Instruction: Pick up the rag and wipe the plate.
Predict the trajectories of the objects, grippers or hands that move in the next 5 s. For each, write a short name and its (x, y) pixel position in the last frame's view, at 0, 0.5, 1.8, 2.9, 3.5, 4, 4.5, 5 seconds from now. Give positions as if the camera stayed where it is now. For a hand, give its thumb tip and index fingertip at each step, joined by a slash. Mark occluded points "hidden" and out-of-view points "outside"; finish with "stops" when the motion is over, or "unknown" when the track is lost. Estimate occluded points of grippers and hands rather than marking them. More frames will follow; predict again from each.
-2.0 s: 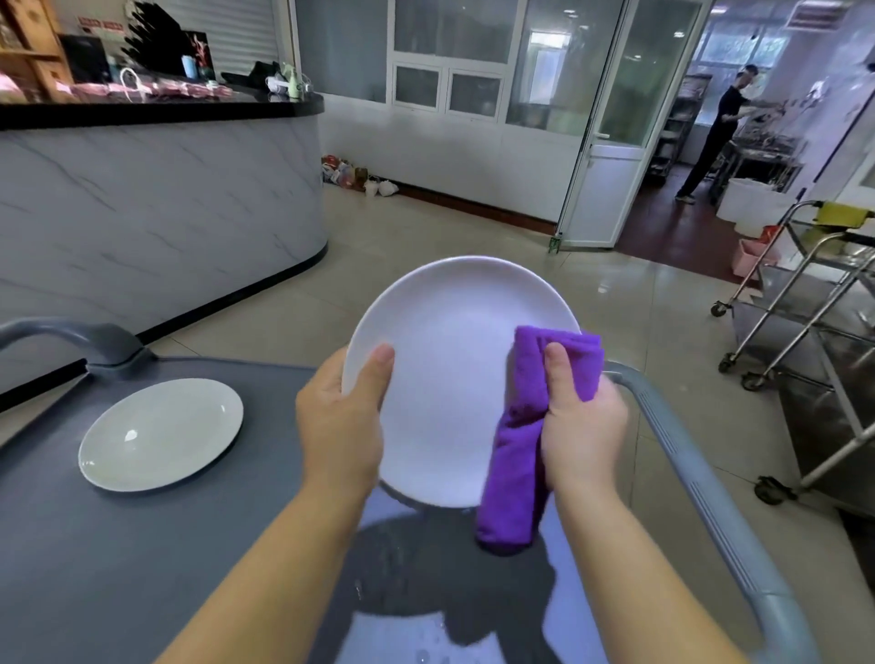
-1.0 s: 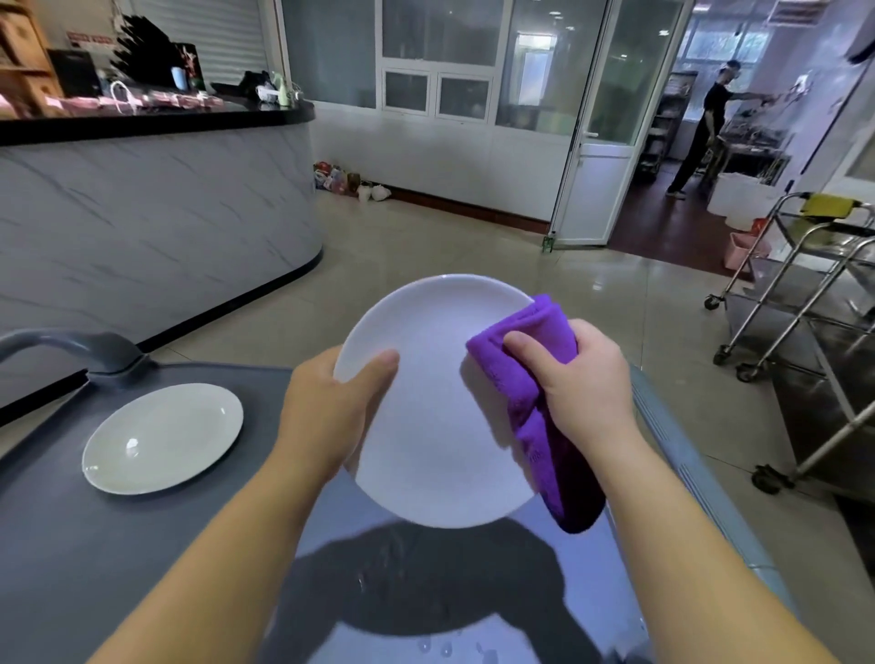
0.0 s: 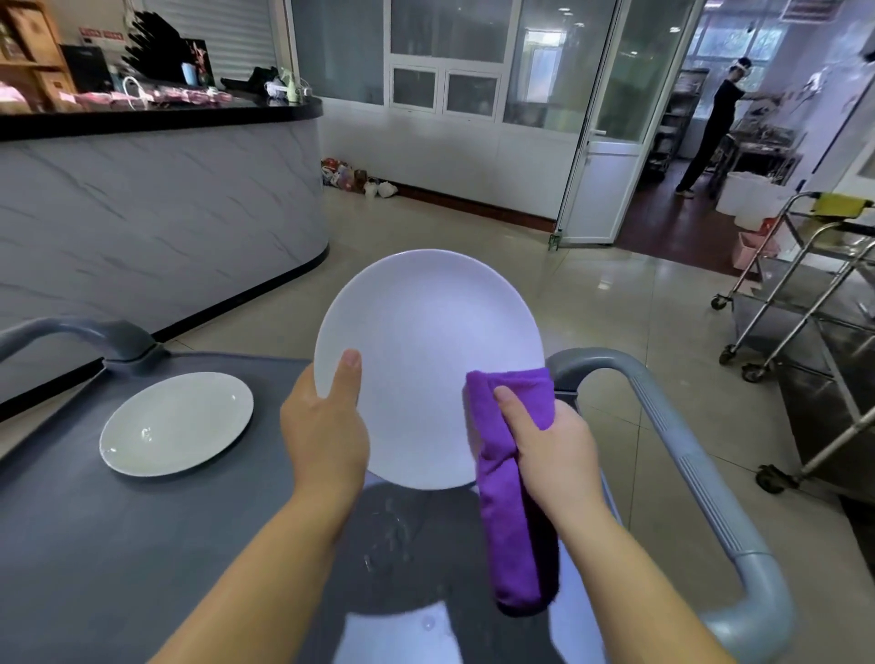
white round plate: (429, 370) (430, 394) (445, 389) (432, 434) (424, 445) (438, 410) (443, 380) (446, 349)
purple rag: (509, 472) (510, 336) (543, 420) (520, 375) (491, 413) (521, 419) stops
left hand: (343, 348)/(356, 350) (364, 367)/(385, 381) (399, 328)/(371, 388) (444, 413)/(387, 400) (440, 416)/(383, 407) (435, 390)/(392, 377) (424, 392)/(395, 356) (432, 368)/(399, 334)
right hand: (501, 383)/(507, 418) (500, 345)/(500, 331) (503, 417)/(490, 390) (536, 288)/(540, 287) (467, 335)/(462, 319) (535, 322)/(514, 351) (545, 312)/(526, 338) (566, 320)/(531, 351)

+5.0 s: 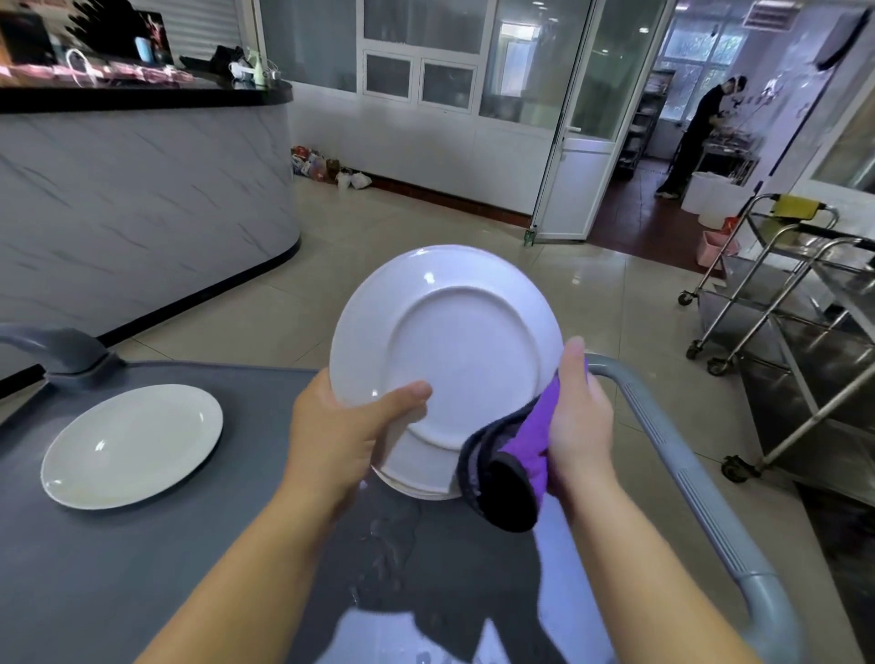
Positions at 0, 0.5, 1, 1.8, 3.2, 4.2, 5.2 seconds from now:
white round plate: (446, 370) (450, 367) (451, 363) (460, 375) (458, 380) (408, 375) (451, 375)
purple rag: (526, 445) (519, 452) (514, 451) (557, 416) (537, 448) (477, 407) (557, 462)
left hand: (434, 396)/(394, 354) (431, 386)/(395, 355) (432, 383)/(395, 353) (430, 358)/(384, 331) (396, 367)/(393, 348) (355, 343)/(356, 343) (434, 375)/(423, 382)
right hand: (574, 337)/(534, 368) (578, 349)/(540, 375) (578, 352)/(537, 373) (574, 317)/(559, 315) (581, 361)/(559, 370) (488, 429)/(466, 395) (547, 381)/(533, 394)

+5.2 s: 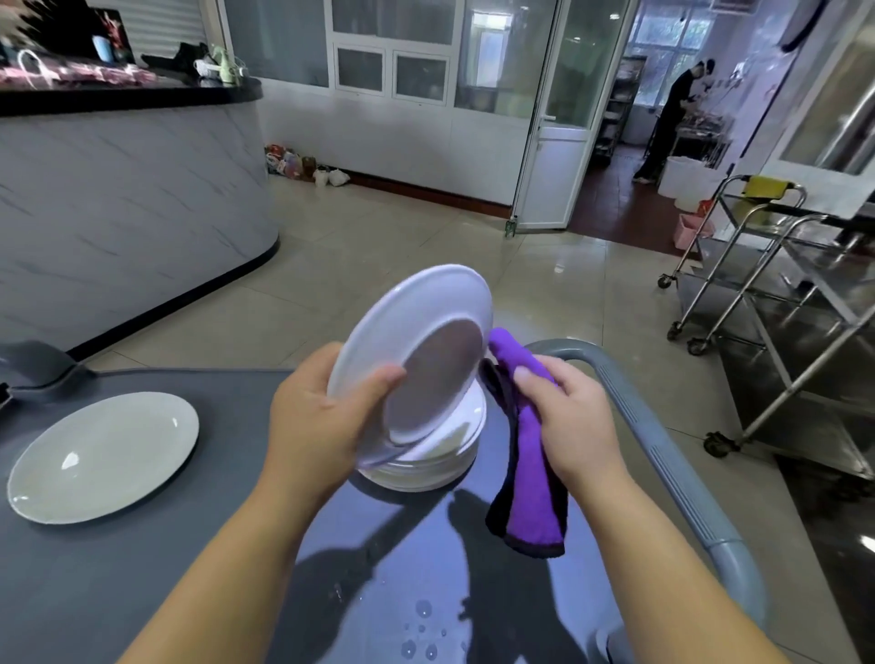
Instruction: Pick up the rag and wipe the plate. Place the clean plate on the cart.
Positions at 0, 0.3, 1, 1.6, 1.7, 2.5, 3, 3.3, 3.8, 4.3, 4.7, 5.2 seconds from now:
white round plate: (413, 364) (447, 382) (370, 399) (141, 498) (98, 509) (91, 468) (83, 463) (105, 452) stops
white round plate: (448, 422) (448, 422) (448, 422) (448, 422) (448, 422) (448, 422) (448, 422) (448, 422) (448, 422) (448, 422) (436, 392) (432, 408)
purple rag: (526, 445) (556, 468) (467, 481) (316, 490) (290, 489) (244, 515) (239, 528) (240, 521) (322, 548) (517, 542) (536, 504) (531, 504)
left hand: (396, 365)/(386, 373) (447, 420)/(437, 427) (299, 433)/(258, 415) (22, 582)/(3, 567) outside (13, 515)/outside (69, 529)/(26, 496) (84, 510)/(37, 505) (153, 550)/(144, 542) (338, 488)/(327, 512) (380, 428)/(348, 445) (354, 456)/(348, 455)
right hand: (514, 366)/(501, 379) (526, 332)/(499, 385) (458, 389)/(445, 392) (264, 420)/(278, 443) (235, 425)/(252, 443) (218, 460)/(234, 471) (208, 470)/(226, 482) (208, 466)/(225, 475) (272, 504)/(288, 507) (475, 487)/(487, 499) (511, 449)/(527, 466) (506, 448)/(512, 458)

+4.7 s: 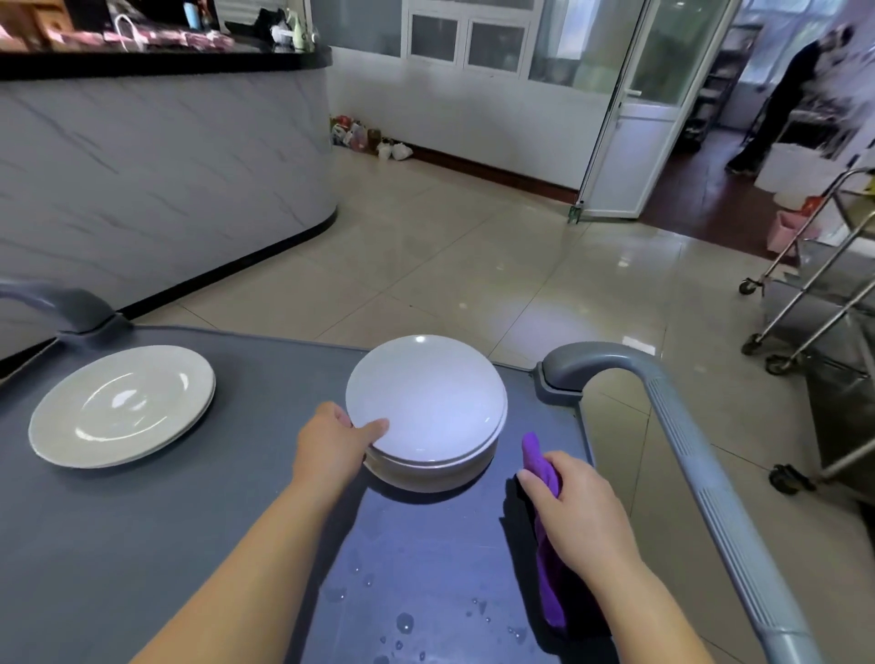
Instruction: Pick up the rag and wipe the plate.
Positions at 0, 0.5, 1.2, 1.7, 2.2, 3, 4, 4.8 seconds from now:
white round plate: (424, 397) (399, 414) (378, 375) (396, 366) (365, 400) (356, 432) (353, 358) (340, 406)
purple rag: (545, 534) (541, 532) (542, 513) (544, 452) (548, 486) (412, 373) (400, 418) (414, 431)
left hand: (384, 418)/(348, 433) (352, 446)/(346, 443) (320, 395)/(335, 355) (315, 376)/(348, 337) (284, 375)/(303, 347) (261, 376)/(276, 355) (250, 335)/(249, 325) (220, 376)/(226, 364)
right hand: (526, 465)/(542, 488) (520, 463)/(526, 474) (534, 458)/(531, 462) (569, 430)/(558, 426) (566, 408)/(551, 419) (392, 355)/(416, 298) (420, 347)/(431, 362) (396, 354)/(412, 364)

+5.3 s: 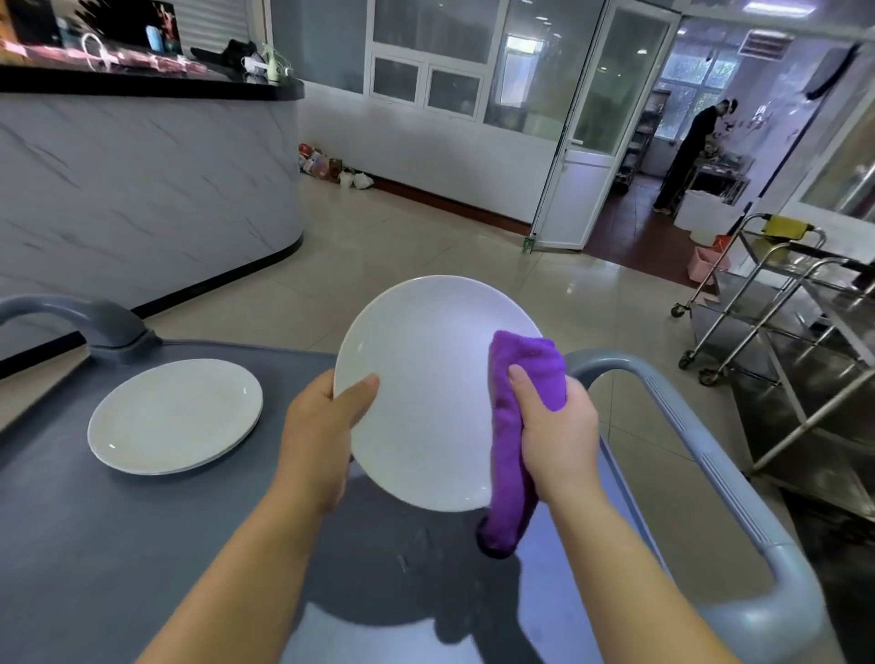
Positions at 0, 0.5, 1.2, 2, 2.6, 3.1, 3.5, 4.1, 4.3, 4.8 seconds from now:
white round plate: (443, 393) (431, 383) (446, 409) (441, 403) (388, 384) (413, 406) (423, 409) (410, 404) (413, 421) (424, 407)
purple rag: (515, 427) (492, 431) (524, 432) (524, 423) (534, 428) (421, 382) (481, 379) (445, 433) (453, 429) (530, 497)
left hand: (377, 369)/(380, 363) (356, 358)/(368, 358) (393, 376)/(391, 384) (370, 346)/(390, 358) (313, 353)/(335, 360) (353, 360)/(368, 394) (369, 365)/(377, 397) (367, 361)/(374, 377) (386, 384)/(387, 398) (415, 390)/(358, 343)
right hand: (516, 363)/(523, 378) (516, 365)/(518, 387) (523, 362)/(529, 380) (522, 361)/(536, 365) (548, 397)/(563, 368) (435, 421)/(405, 377) (485, 403)/(474, 364) (441, 488)/(439, 425) (462, 468)/(451, 436) (482, 435)/(480, 394)

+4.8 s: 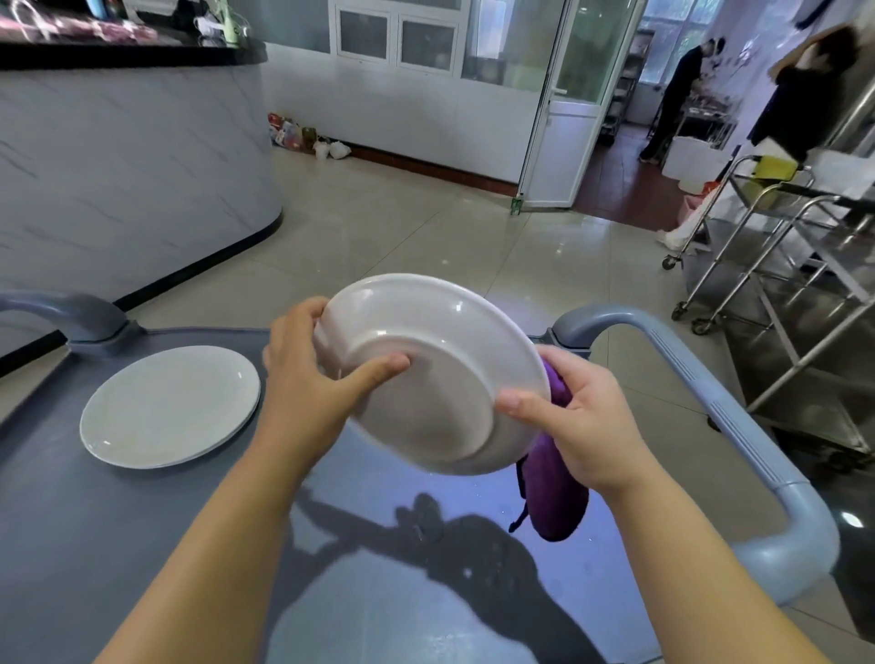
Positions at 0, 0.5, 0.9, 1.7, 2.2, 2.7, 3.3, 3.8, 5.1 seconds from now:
white round plate: (432, 375) (408, 415) (407, 434) (425, 395) (439, 382) (442, 346) (445, 343) (435, 330) (441, 348)
purple rag: (551, 459) (556, 401) (495, 368) (529, 407) (535, 429) (504, 443) (507, 445) (492, 443) (548, 407)
left hand: (422, 358)/(355, 313) (396, 384)/(344, 374) (410, 400)/(346, 399) (405, 394)/(367, 355) (420, 387)/(389, 344) (425, 373)/(393, 334) (427, 368)/(389, 328) (415, 362)/(369, 327) (419, 359)/(379, 315)
right hand: (496, 399)/(491, 357) (577, 320)/(564, 350) (455, 358)/(463, 298) (531, 292)/(509, 314) (571, 315)/(532, 340) (564, 345)/(538, 342) (572, 353)/(557, 343) (564, 355)/(554, 341) (565, 310)/(566, 294)

